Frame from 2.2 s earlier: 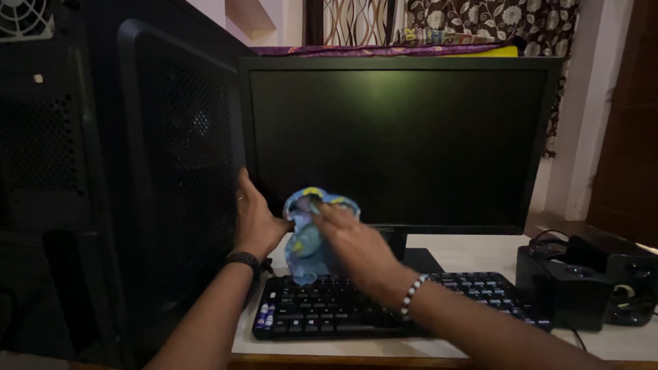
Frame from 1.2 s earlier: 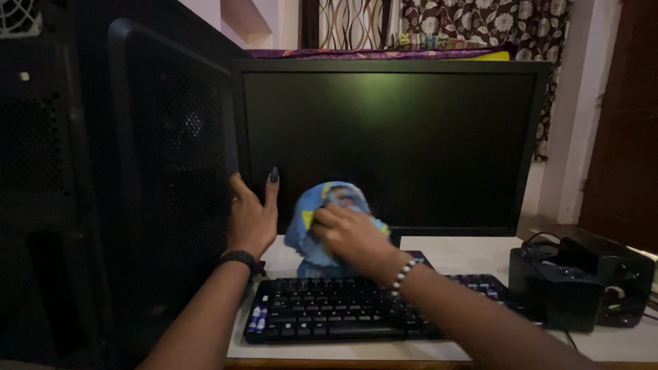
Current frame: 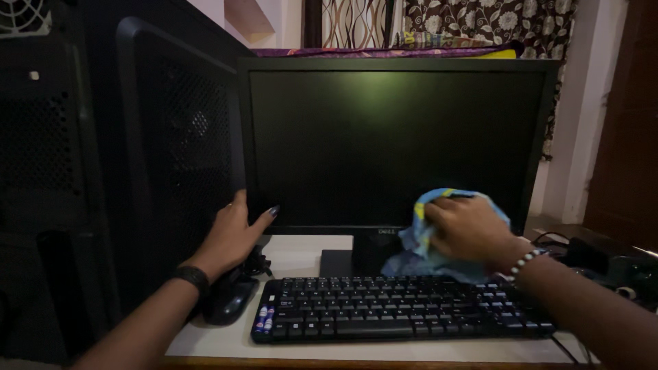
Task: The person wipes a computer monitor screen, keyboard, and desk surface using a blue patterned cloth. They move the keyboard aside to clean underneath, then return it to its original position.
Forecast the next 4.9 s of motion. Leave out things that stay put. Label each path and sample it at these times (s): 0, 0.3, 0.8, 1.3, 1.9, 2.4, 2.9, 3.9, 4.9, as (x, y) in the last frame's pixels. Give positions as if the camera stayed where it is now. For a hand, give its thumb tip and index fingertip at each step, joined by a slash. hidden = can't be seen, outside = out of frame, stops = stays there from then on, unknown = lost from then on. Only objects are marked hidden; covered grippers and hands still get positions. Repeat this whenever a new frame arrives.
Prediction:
blue patterned cloth: (442, 234) (453, 239) (406, 221) (394, 145) (449, 174) (333, 220) (430, 192) (478, 234) (277, 259)
left hand: (271, 214)/(240, 193) (274, 215)/(241, 195) (277, 197)/(241, 202) (276, 200)/(243, 202) (278, 197)/(241, 197) (271, 199)/(237, 197) (278, 202)/(240, 199) (286, 212)/(235, 199) (258, 191)/(242, 194)
right hand: (432, 235)/(428, 213) (447, 242)/(439, 216) (392, 242)/(384, 216) (379, 156)/(385, 99) (418, 173)/(444, 140) (323, 242)/(296, 214) (414, 192)/(418, 155) (486, 199)/(498, 205) (287, 251)/(279, 242)

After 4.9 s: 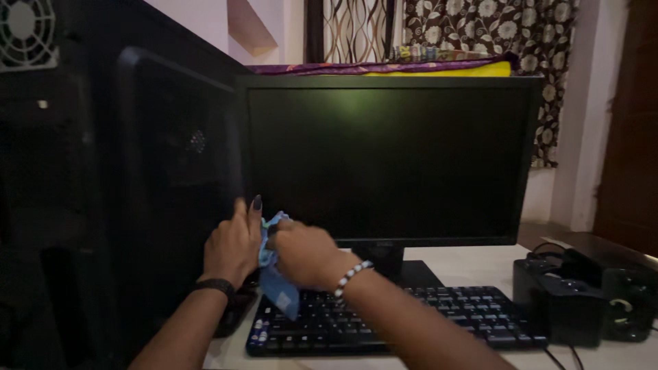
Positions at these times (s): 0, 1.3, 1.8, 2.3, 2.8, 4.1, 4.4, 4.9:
blue patterned cloth: (276, 267) (444, 267) (429, 266) (362, 263) (340, 265) (443, 267) (404, 279) (304, 287)
left hand: (258, 201)/(243, 204) (278, 214)/(237, 205) (278, 214)/(233, 205) (277, 213)/(233, 203) (276, 212)/(232, 204) (282, 211)/(233, 201) (262, 199)/(238, 203) (230, 189)/(248, 232)
right hand: (286, 260)/(278, 251) (471, 240)/(493, 241) (428, 262)/(449, 251) (360, 253)/(364, 236) (339, 243)/(336, 233) (418, 237)/(414, 228) (363, 241)/(358, 231) (270, 251)/(281, 239)

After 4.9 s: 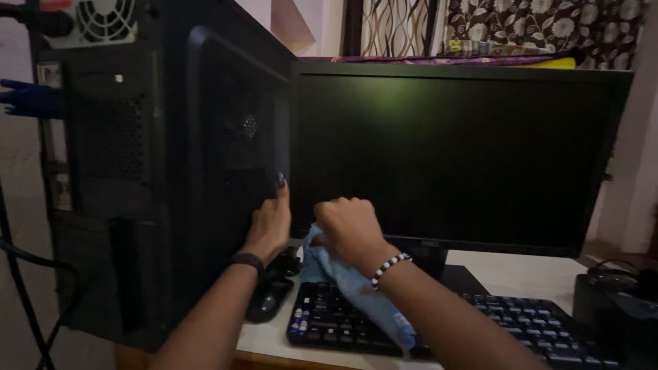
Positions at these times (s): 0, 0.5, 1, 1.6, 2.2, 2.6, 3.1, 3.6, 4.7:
blue patterned cloth: (350, 283) (327, 291) (340, 265) (453, 180) (514, 187) (421, 156) (346, 176) (378, 235) (544, 171)
left hand: (280, 179)/(292, 223) (287, 179)/(291, 224) (314, 211)/(287, 213) (313, 200)/(286, 207) (307, 175)/(296, 189) (306, 164)/(281, 180) (292, 162)/(296, 178) (296, 168)/(295, 184) (312, 176)/(283, 186)
right hand: (317, 243)/(328, 232) (293, 235)/(305, 232) (331, 211)/(342, 206) (458, 129)/(457, 104) (519, 134)/(570, 124) (388, 113)/(432, 78) (295, 179)/(294, 133) (342, 257)/(314, 239) (526, 128)/(577, 88)

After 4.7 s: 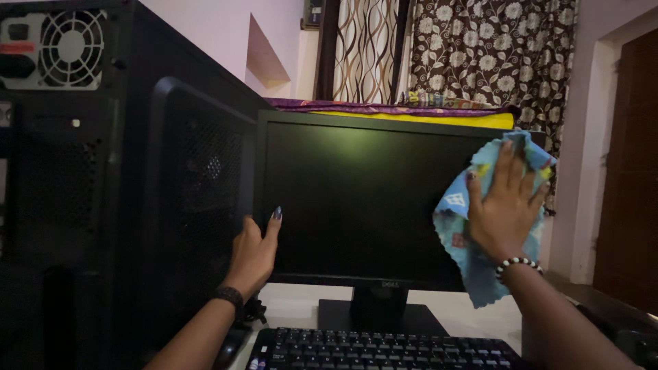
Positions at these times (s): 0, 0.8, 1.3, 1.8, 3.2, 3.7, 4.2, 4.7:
blue patterned cloth: (488, 214) (476, 261) (484, 265) (492, 252) (512, 217) (493, 260) (489, 266) (458, 243)
right hand: (471, 175)/(510, 142) (488, 237)/(542, 243) (512, 244)/(528, 257) (508, 225)/(531, 234) (505, 174)/(556, 165) (497, 244)/(521, 248) (478, 240)/(520, 257) (434, 208)/(475, 179)

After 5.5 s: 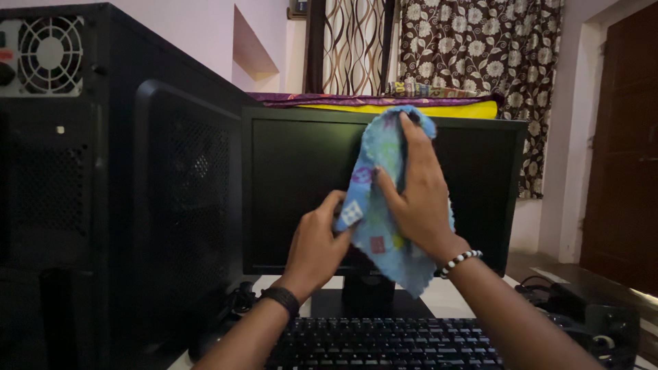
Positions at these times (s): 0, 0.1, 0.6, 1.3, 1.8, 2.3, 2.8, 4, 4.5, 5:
blue patterned cloth: (391, 200) (389, 221) (378, 277) (381, 318) (380, 317) (378, 323) (384, 324) (397, 258) (351, 309) (334, 304)
black keyboard: (375, 347) (375, 347) (375, 347) (375, 347) (380, 356) (377, 361) (377, 367) (372, 364) stops
left hand: (358, 220)/(356, 206) (355, 220)/(355, 215) (362, 231)/(371, 238) (350, 361)/(331, 324) outside/(334, 316) outside/(334, 322) outside/(336, 324) (358, 265)/(361, 254) (315, 319)/(321, 304) (307, 311)/(293, 312)
right hand: (381, 169)/(407, 116) (386, 182)/(403, 126) (401, 232)/(394, 231) (404, 319)/(388, 309) (401, 339)/(382, 292) (404, 338)/(385, 293) (393, 331)/(385, 318) (424, 231)/(409, 229) (361, 321)/(357, 322) (327, 314)/(314, 318)

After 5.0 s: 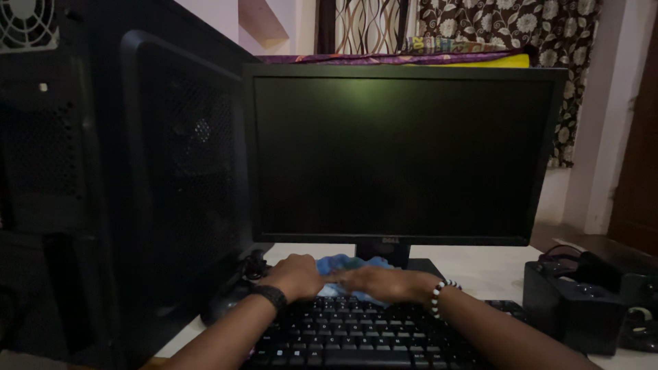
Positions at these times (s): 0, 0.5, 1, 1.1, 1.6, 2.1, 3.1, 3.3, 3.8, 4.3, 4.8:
blue patterned cloth: (352, 273) (408, 274) (420, 267) (411, 272) (345, 278) (347, 274) (419, 281) (410, 282) (354, 263) (365, 273) (398, 276)
left hand: (324, 280)/(310, 281) (335, 286)/(323, 282) (340, 289)/(318, 261) (341, 290)/(319, 262) (343, 251)/(322, 246) (343, 255)/(332, 248) (349, 295)/(326, 273) (351, 295)/(328, 276) (332, 254)/(323, 264) (338, 255)/(325, 269) (355, 290)/(332, 287)
right hand: (345, 284)/(331, 287) (402, 273)/(420, 282) (407, 278)/(405, 275) (407, 280)/(406, 282) (347, 287)/(347, 278) (343, 288)/(336, 275) (424, 292)/(417, 269) (414, 289)/(414, 279) (339, 290)/(353, 284) (377, 289)/(380, 288) (409, 290)/(414, 284)

